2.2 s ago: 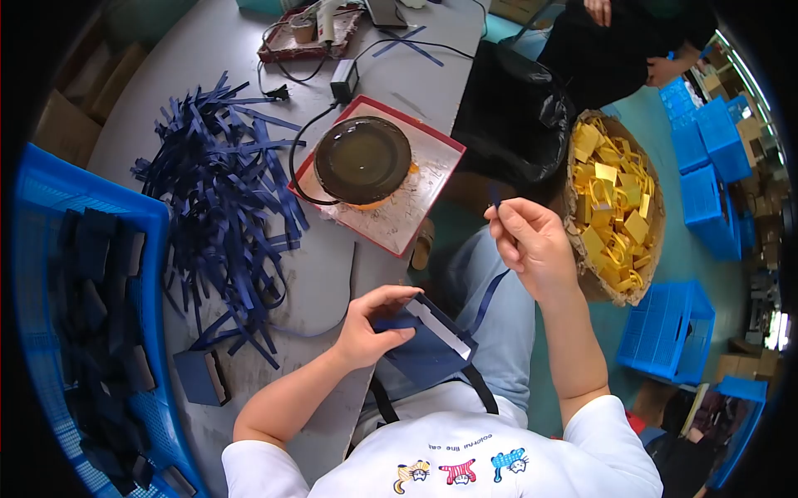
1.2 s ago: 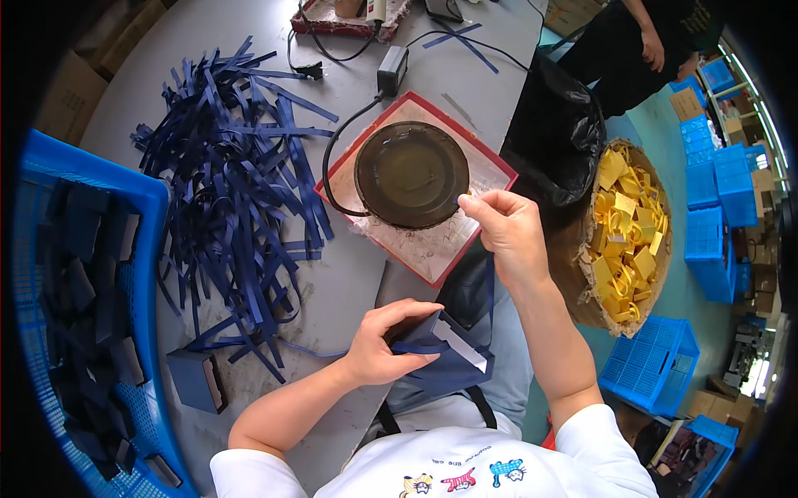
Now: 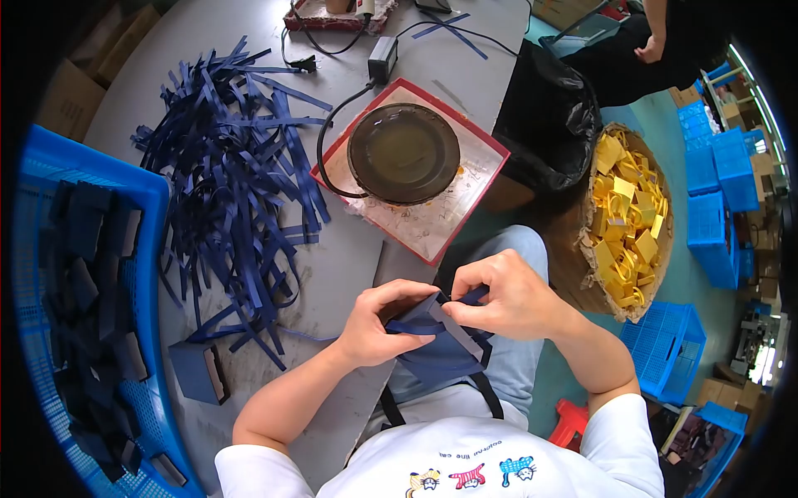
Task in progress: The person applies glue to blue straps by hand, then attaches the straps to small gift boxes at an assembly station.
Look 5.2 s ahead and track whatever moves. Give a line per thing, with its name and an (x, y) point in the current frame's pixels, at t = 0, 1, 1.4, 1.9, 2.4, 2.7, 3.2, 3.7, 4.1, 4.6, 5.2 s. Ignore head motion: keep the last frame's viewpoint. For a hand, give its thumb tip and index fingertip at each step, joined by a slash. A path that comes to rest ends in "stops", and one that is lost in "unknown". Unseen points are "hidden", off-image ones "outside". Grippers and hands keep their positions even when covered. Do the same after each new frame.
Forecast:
navy gift box: (436, 341) (444, 338) (442, 338) (431, 336) (346, 377) (328, 485) hidden hidden hidden hidden hidden
navy gift box: (198, 371) (198, 371) (198, 371) (198, 371) (198, 371) (198, 371) (198, 371) (198, 371) (187, 357) (362, 490) (372, 440)
blue ribbon strap: (475, 296) (474, 281) (470, 283) (483, 292) (462, 330) (411, 426) hidden hidden hidden hidden hidden
blue ribbon strap: (318, 340) (318, 340) (318, 340) (318, 340) (318, 340) (318, 340) (318, 340) (318, 340) (318, 340) (325, 349) (387, 381)
left hand: (431, 338)/(439, 291) (428, 330)/(436, 284) (433, 331)/(440, 285) (421, 318)/(426, 279) (369, 344)/(432, 347) (325, 460)/(366, 456) outside (271, 454)/(225, 429) (212, 407)/(165, 348) outside/(360, 446) (358, 474)/(376, 374)
right hand: (459, 309)/(466, 301) (495, 330)/(500, 316) (488, 332)/(490, 315) (589, 267)/(580, 307) (533, 294)/(512, 294) (531, 254)/(520, 247) (522, 260)/(515, 257) (529, 260)/(523, 260) (503, 292)/(497, 288) (340, 352)/(342, 343) (416, 397)/(414, 392)

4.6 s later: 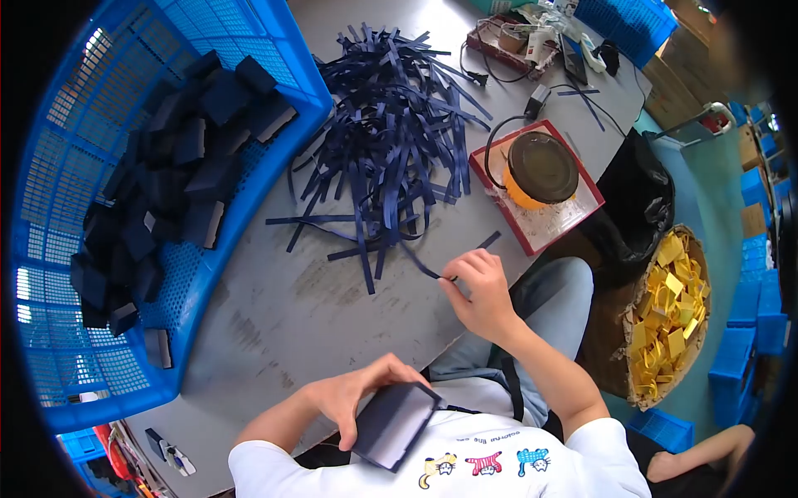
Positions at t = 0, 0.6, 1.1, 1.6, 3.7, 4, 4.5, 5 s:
navy gift box: (395, 425) (448, 364) hidden hidden hidden (485, 349) (493, 332) (482, 324)
blue ribbon strap: (439, 276) (494, 306) (543, 305) (536, 312) hidden (553, 377) (577, 300) (571, 270)
left hand: (344, 452)/(423, 375) (449, 370)/(489, 297) (520, 350)/(533, 300) (497, 379)/(533, 330) unknown
right hand: (449, 285)/(456, 276) (508, 329)/(506, 327) (535, 332)/(522, 346) (542, 341)/(524, 344) unknown

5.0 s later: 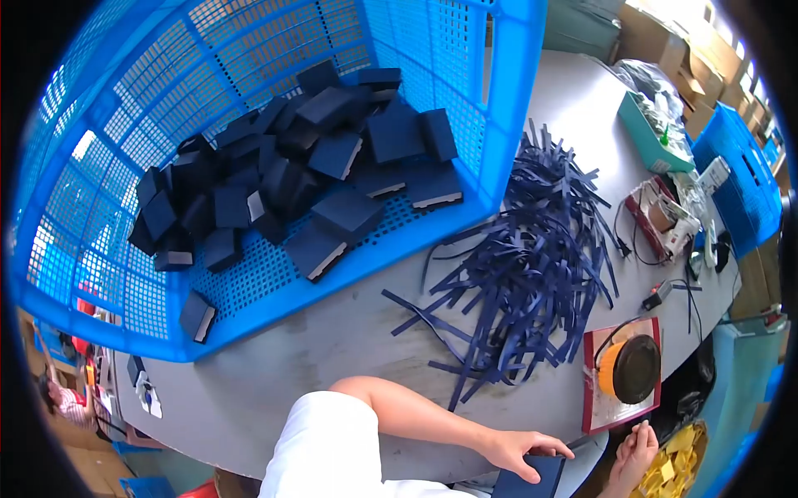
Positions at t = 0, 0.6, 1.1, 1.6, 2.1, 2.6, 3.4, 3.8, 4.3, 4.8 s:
navy gift box: (529, 478) (546, 478) (545, 479) (543, 481) (565, 470) (564, 497) (569, 480) (558, 451) (569, 465) (563, 461)
blue ribbon strap: (610, 463) (619, 436) (626, 433) (623, 438) (615, 489) outside (596, 485) (632, 459) (628, 460) (623, 445)
left hand: (538, 482)/(576, 456) (543, 479)/(575, 452) (543, 479)/(573, 453) (540, 480)/(574, 453) (572, 466)/(594, 437) outside/(596, 464) (568, 480)/(598, 442) (563, 447)/(581, 414) (571, 467)/(591, 442) (567, 464)/(585, 439)
right hand: (651, 421)/(640, 432) (649, 410)/(639, 418) (652, 401)/(640, 412) (648, 407)/(638, 418) (631, 475)/(624, 484) outside (622, 489)/outside (659, 459)/(651, 457) (659, 420)/(647, 427) (652, 400)/(642, 412)

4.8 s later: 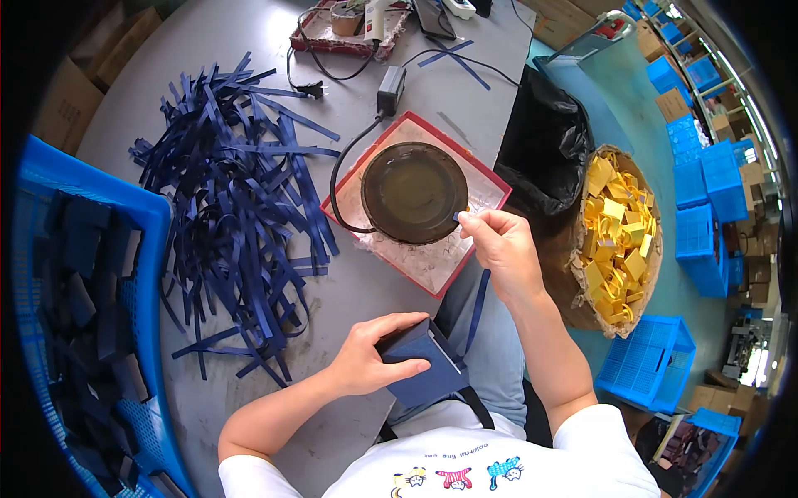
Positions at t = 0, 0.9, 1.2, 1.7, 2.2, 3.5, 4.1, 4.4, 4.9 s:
navy gift box: (421, 365) (435, 406) (432, 406) (429, 387) (421, 407) (394, 434) (429, 409) (422, 400) (419, 404)
blue ribbon strap: (481, 294) (489, 361) (482, 363) (462, 321) (437, 365) (356, 420) (403, 387) (395, 383) (395, 385)
blue ribbon strap: hidden hidden hidden hidden hidden (398, 344) (492, 343) (482, 251) (479, 285)
left hand: (429, 366)/(428, 318) (432, 416)/(432, 357) (432, 418)/(432, 358) (429, 390)/(425, 331) (415, 418)/(429, 364) (378, 425)/(413, 378) (424, 400)/(453, 363) (419, 394)/(441, 356) (412, 401)/(440, 363)
right hand: (467, 213)/(469, 235) (467, 377)/(478, 379) (460, 378)/(472, 374) (490, 329)/(501, 301) (469, 417)/(476, 408) (423, 380)/(423, 374) (505, 265)/(493, 277) (483, 223)/(479, 241) (466, 215)/(468, 233)

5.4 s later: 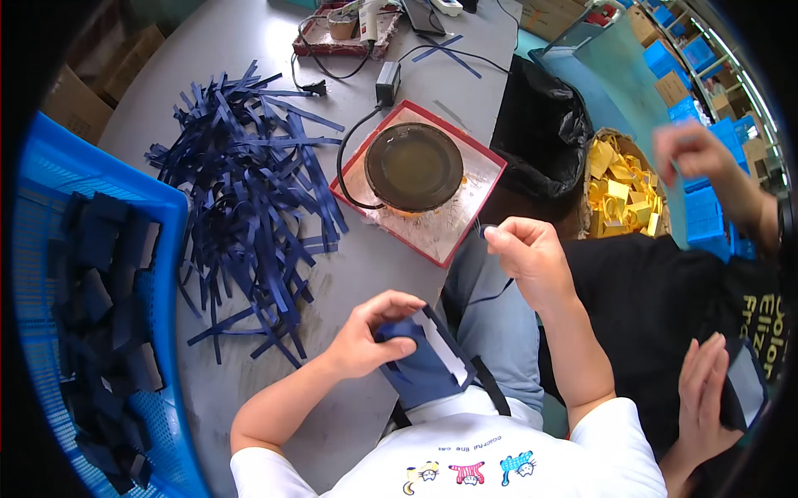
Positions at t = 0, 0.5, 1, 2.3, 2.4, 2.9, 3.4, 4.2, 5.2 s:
navy gift box: (424, 359) (418, 416) (425, 431) (404, 353) (424, 350) (433, 340) (432, 339) (436, 369) (409, 377)
blue ribbon strap: (397, 332) (386, 408) (394, 425) (384, 339) (405, 334) (419, 320) (421, 321) (413, 363) (376, 353)
blue ribbon strap: (501, 291) (500, 402) (494, 414) (501, 301) (513, 283) (485, 271) (485, 277) (488, 331) (467, 324)
left hand: (417, 346)/(424, 306) (416, 419)/(412, 364) (424, 433)/(418, 383) (405, 343)/(395, 308) (428, 340)/(420, 306) (441, 329)/(434, 297) (440, 330)/(435, 299) (436, 374)/(438, 326) (404, 366)/(405, 326)
right hand: (494, 232)/(498, 248) (483, 420)/(488, 415) (478, 428)/(485, 419) (528, 232)/(510, 241) (510, 219)/(494, 229) (463, 189)/(464, 214) (466, 194)/(470, 218) (469, 345)/(485, 348) (527, 266)/(509, 277)

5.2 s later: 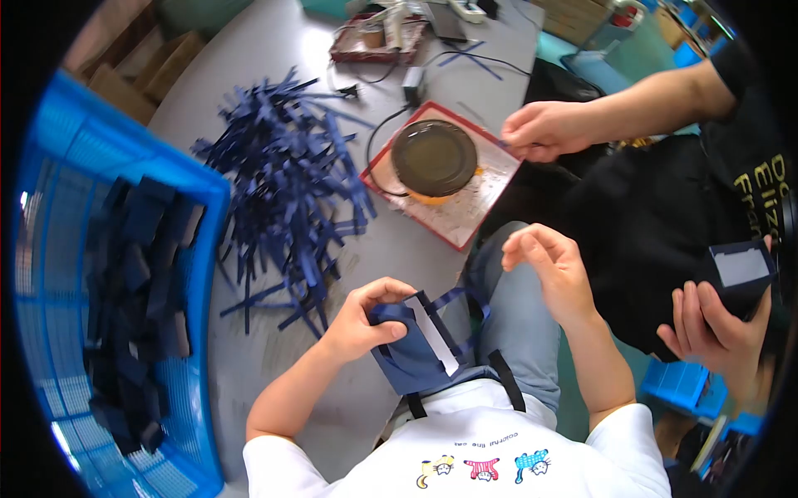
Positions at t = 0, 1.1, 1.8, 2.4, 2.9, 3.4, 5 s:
left hand: (411, 331)/(418, 296) outside (388, 423)/(396, 422) (388, 421)/(397, 423) (385, 422)/(394, 425) (358, 414)/(370, 418) (127, 345)/(119, 353)
right hand: (526, 239)/(513, 251) (471, 291)/(460, 298) (523, 307)/(518, 320) (460, 309)/(463, 312) (455, 313)/(460, 305) (409, 277)/(416, 266) (642, 218)/(604, 205)

